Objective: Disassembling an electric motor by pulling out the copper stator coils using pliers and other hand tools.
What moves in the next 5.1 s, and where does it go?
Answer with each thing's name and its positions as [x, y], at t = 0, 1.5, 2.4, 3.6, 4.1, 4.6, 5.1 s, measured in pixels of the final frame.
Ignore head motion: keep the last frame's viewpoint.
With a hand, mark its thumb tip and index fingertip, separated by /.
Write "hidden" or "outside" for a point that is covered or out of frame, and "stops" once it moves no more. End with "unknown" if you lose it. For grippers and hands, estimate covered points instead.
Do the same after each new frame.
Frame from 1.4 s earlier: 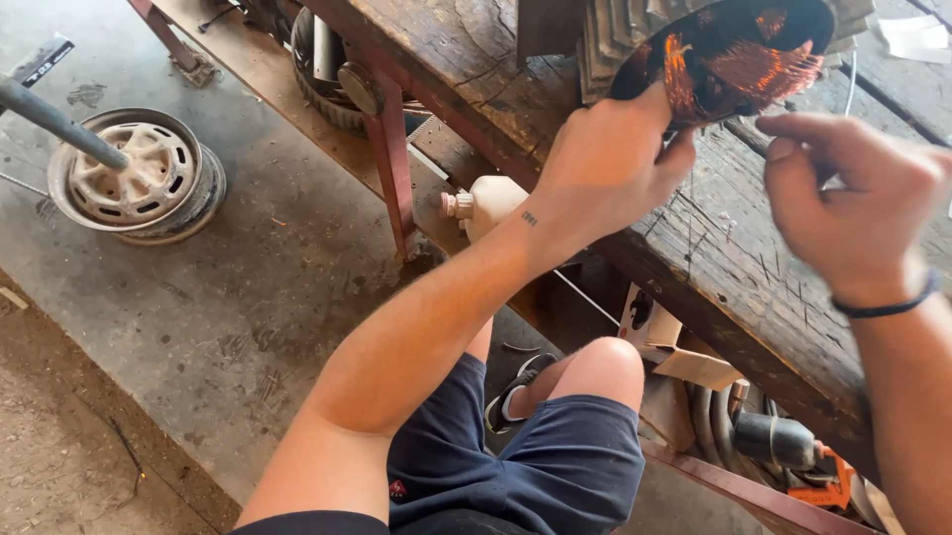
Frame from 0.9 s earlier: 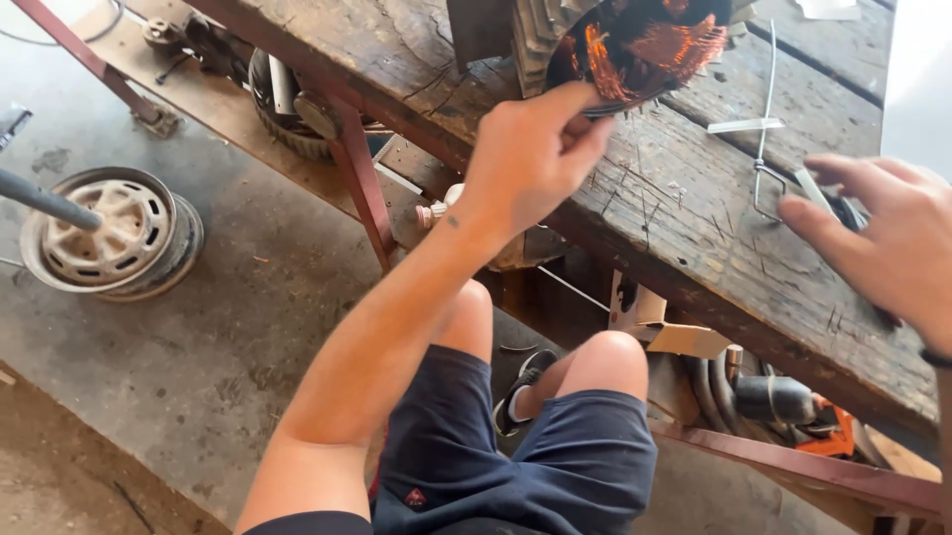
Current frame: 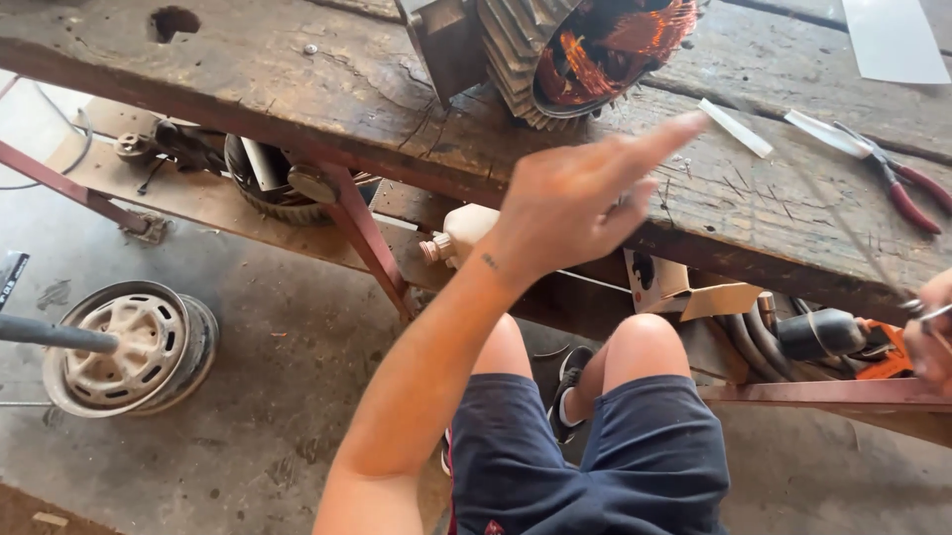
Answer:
metal wire rod with loop handle: [848, 230] [710, 186] [751, 180] hidden hidden hidden hidden
left hand: [638, 178]/[685, 132] [661, 180]/[658, 72] [659, 175]/[668, 76] [632, 161]/[655, 147] [617, 156]/[637, 142] [611, 159]/[626, 144] [614, 165]/[625, 149]
right hand: outside/[923, 322] [758, 200]/[737, 242] [781, 217]/[767, 239] [851, 146]/[845, 129] [647, 144]/[659, 82] [637, 148]/[635, 70] [660, 130]/[664, 88]

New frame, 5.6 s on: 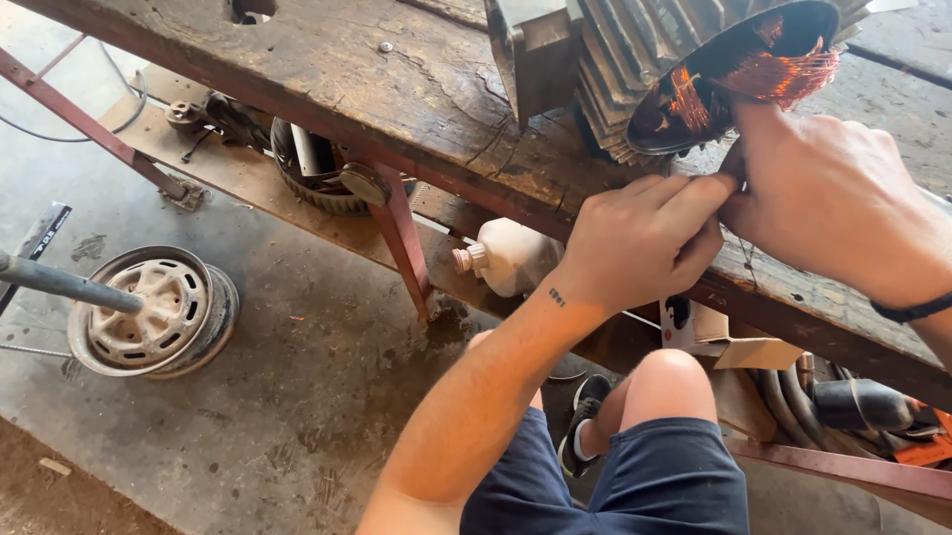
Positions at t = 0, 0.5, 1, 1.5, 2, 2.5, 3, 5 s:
left hand: [697, 213]/[719, 189] [707, 208]/[734, 194] [708, 205]/[735, 191] [698, 192]/[722, 181] [660, 172]/[684, 158] [753, 197]/[728, 132] [654, 148]/[656, 135] [610, 91]/outside
right hand: [747, 196]/[756, 158] [755, 171]/[752, 107] [739, 178]/[734, 118] [714, 159]/[747, 102] [720, 193]/[724, 105] [805, 184]/[789, 178] [809, 202]/[805, 195] unknown

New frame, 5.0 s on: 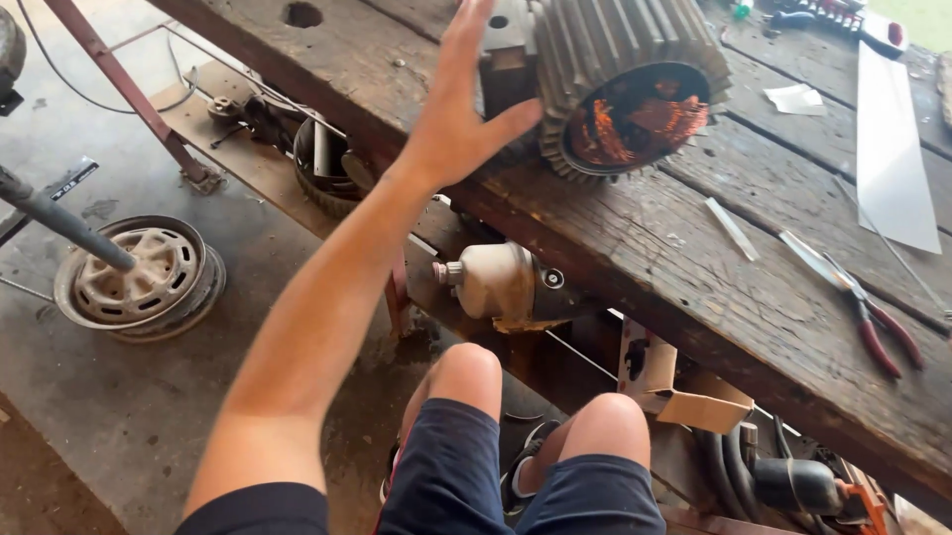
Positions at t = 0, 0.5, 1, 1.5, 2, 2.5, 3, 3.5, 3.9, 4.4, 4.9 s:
metal wire rod with loop handle: [900, 257] [837, 290] [774, 324] [729, 227] [725, 213] [727, 224] [726, 205] [744, 212] [748, 231] [749, 258] [837, 309]
finned electric motor with copper coils: [622, 74] [653, 85] [647, 80] [651, 67] [645, 69] [649, 68] [643, 66] [641, 69] [652, 64] stops
left hand: [536, 113]/[491, 3] [587, 92]/outside [563, 93]/outside [566, 86]/outside [566, 84]/outside [566, 83]/outside [563, 82]/outside [552, 66]/outside [637, 169]/[642, 158] [628, 160]/[620, 158] [630, 152]/[615, 158]

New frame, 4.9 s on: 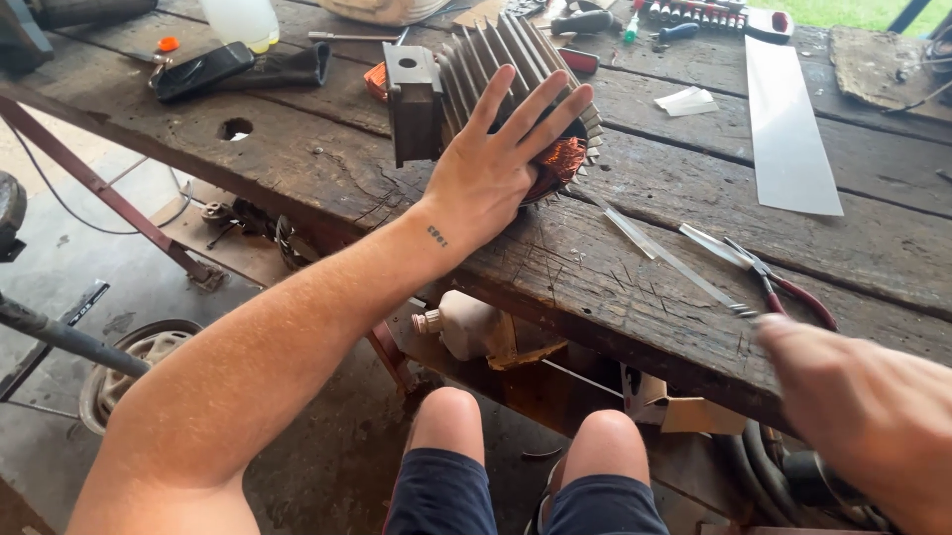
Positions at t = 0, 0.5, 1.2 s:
metal wire rod with loop handle: [692, 275] [741, 231] [739, 237]
left hand: [511, 176]/[502, 184] [516, 175]/[505, 187] [514, 170]/[536, 143]
right hand: [785, 354]/[767, 322] [779, 279]/[776, 271] [553, 222]/[560, 189]

